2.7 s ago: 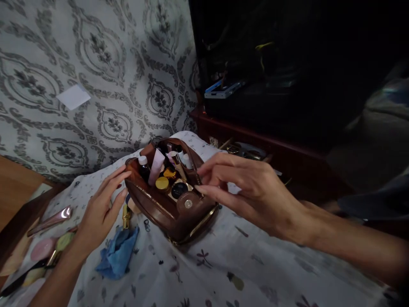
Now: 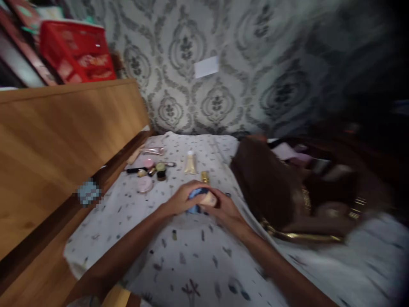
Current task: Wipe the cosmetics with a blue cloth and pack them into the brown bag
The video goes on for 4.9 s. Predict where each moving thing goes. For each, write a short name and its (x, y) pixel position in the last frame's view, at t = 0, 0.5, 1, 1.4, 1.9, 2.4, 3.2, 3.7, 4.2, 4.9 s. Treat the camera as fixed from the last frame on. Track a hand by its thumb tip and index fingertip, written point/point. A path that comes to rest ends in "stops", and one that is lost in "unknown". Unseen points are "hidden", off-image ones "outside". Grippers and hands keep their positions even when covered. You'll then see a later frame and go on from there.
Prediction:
blue cloth: (195, 203) (187, 198) (184, 202) (183, 208) (184, 207) (183, 206) (182, 208) (181, 209) (192, 212) (199, 221)
beige bottle with navy cap: (206, 198) (206, 206) (205, 203) (204, 204) (205, 204) (206, 202) (204, 203) (203, 208) (206, 207) (213, 200)
left hand: (207, 195)/(212, 188) (199, 199)/(201, 191) (198, 210)/(201, 191) (196, 198)/(200, 194) (197, 199)/(201, 194) (199, 206)/(201, 191) (197, 207)/(202, 189) (197, 208)/(202, 192) (208, 222)/(207, 189) (204, 215)/(210, 193)
right hand: (201, 203)/(201, 187) (202, 212)/(205, 191) (196, 211)/(199, 196) (200, 214)/(202, 195) (203, 212)/(202, 194) (203, 211)/(203, 193) (204, 202)/(204, 196) (207, 199)/(201, 205) (205, 206)/(202, 194) (206, 204)/(209, 188)

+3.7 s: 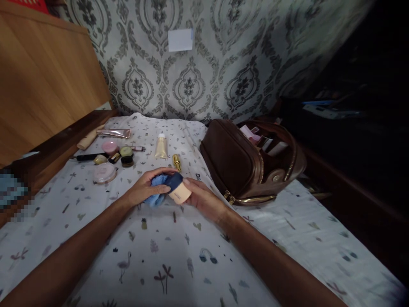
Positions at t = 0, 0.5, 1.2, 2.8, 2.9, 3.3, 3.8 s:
blue cloth: (155, 192) (168, 192) (175, 201) (157, 190) stops
beige bottle with navy cap: (178, 188) (182, 187) (189, 179) (190, 176) (203, 170) (320, 175) (350, 126)
brown leather cosmetics bag: (251, 162) (251, 162) (251, 162) (251, 162) (251, 162) (262, 152) (240, 169)
left hand: (173, 188)/(177, 172) (185, 201)/(183, 168) (181, 195)/(186, 171) (166, 197)/(172, 177) unknown
right hand: (184, 178)/(175, 185) (182, 185)/(176, 175) (183, 183)/(183, 167) (187, 190)/(192, 160) (200, 188)/(205, 153) (318, 196)/(317, 151) (342, 134)/(359, 115)

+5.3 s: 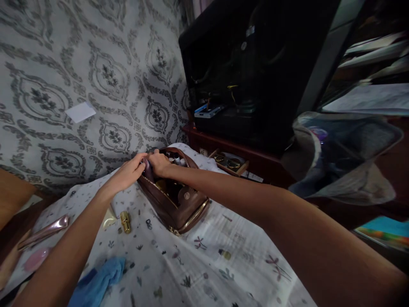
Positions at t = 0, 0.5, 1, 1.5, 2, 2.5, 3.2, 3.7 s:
left hand: (144, 163)/(148, 156) (149, 163)/(153, 157) (147, 163)/(148, 159) (146, 163)/(147, 160) (147, 163)/(147, 160) (150, 162)/(152, 157) (152, 162)/(155, 156) (155, 162)/(157, 156)

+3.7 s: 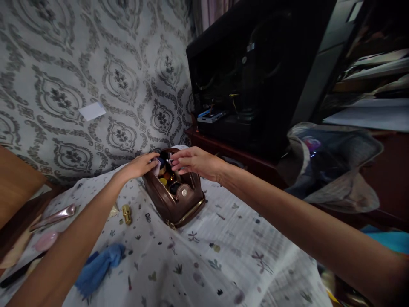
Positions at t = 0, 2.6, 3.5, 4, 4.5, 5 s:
blue cloth: (100, 268) (97, 273) (118, 235) (117, 238) (103, 256) (119, 250)
gold lipstick: (127, 214) (124, 220) (110, 251) (109, 248) (102, 252) (113, 252)
left hand: (158, 160)/(160, 156) (65, 295)/(79, 264) (100, 259)/(105, 248) (103, 258)/(104, 259) (87, 250)/(88, 268) (111, 262)/(113, 251)
right hand: (176, 161)/(171, 160) (125, 225)/(129, 224) (98, 257)/(110, 246) (98, 253)/(111, 241) (101, 246)/(117, 243) (95, 257)/(116, 252)

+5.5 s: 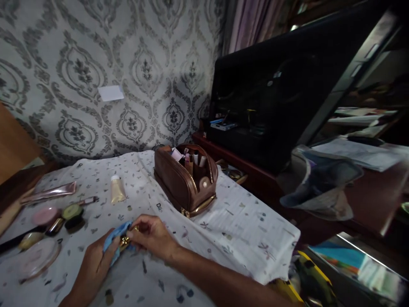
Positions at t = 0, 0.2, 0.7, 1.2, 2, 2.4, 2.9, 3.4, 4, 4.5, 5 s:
blue cloth: (116, 238) (117, 233) (148, 206) (178, 189) (184, 181) (180, 183) (181, 182) (185, 184) (190, 188) (160, 205) (146, 214)
gold lipstick: (127, 240) (132, 236) (162, 215) (216, 201) (221, 157) (190, 154) hidden hidden hidden hidden hidden
left hand: (121, 237)/(116, 251) (117, 227)/(112, 249) (153, 210)/(147, 213) (170, 192)/(179, 181) (179, 186)/(192, 179) (177, 187)/(191, 179) (179, 187)/(191, 179) (179, 189)/(194, 177) (179, 190)/(195, 175) (153, 208)/(158, 199) (144, 226)/(146, 214)
right hand: (123, 237)/(131, 233) (130, 234)/(134, 230) (167, 207)/(168, 211) (220, 201)/(214, 206) (226, 160)/(219, 161) (188, 152)/(186, 152) (172, 168)/(170, 173) (170, 171)/(169, 173) (189, 157)/(187, 162) (227, 168)/(220, 172) (213, 204)/(206, 204)

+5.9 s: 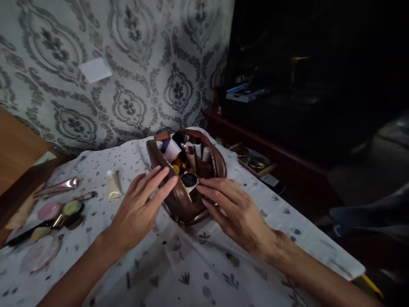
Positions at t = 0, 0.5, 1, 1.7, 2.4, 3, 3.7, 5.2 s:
blue cloth: (133, 219) (151, 199) (151, 199) (119, 225) (123, 247) stops
cream tube with white cap: (113, 185) (113, 185) (113, 185) (113, 185) (118, 203) (125, 227) (129, 214) (126, 212)
left hand: (157, 195)/(178, 178) (155, 197)/(177, 180) (159, 198)/(177, 178) (121, 232)/(126, 217) unknown
right hand: (207, 199)/(194, 190) (221, 211)/(206, 205) (218, 212)/(203, 201) (165, 249)/(146, 242) (133, 222)/(135, 211) (112, 241)/(125, 235) (122, 222)/(132, 223) (130, 219)/(134, 207)

